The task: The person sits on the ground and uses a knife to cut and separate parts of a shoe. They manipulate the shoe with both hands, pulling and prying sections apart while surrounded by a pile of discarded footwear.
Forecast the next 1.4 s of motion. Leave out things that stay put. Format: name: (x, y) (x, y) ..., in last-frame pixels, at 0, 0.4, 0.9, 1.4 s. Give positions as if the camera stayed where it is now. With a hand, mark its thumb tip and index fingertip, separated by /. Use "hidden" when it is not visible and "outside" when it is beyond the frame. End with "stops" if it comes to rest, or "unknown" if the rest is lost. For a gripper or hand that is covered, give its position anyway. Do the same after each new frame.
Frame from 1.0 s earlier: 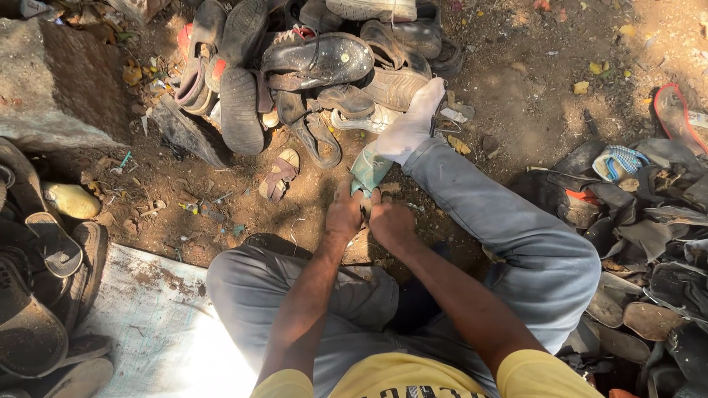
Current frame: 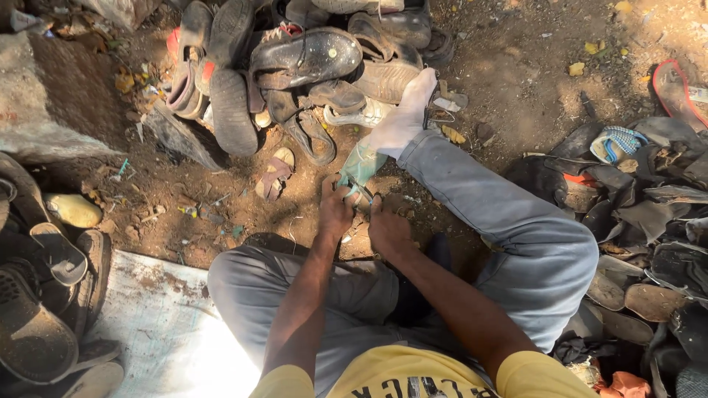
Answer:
teal green shoe: (361, 169) (361, 167) (363, 169) (376, 174)
small knife: (363, 191) (367, 194) (366, 199) (381, 224)
left hand: (351, 192)/(347, 184) (351, 192)/(342, 176) (362, 198)/(360, 194) (375, 201)/(372, 191)
right hand: (378, 222)/(380, 200) (373, 210)/(377, 206) (371, 217)/(373, 209) (379, 232)/(385, 219)

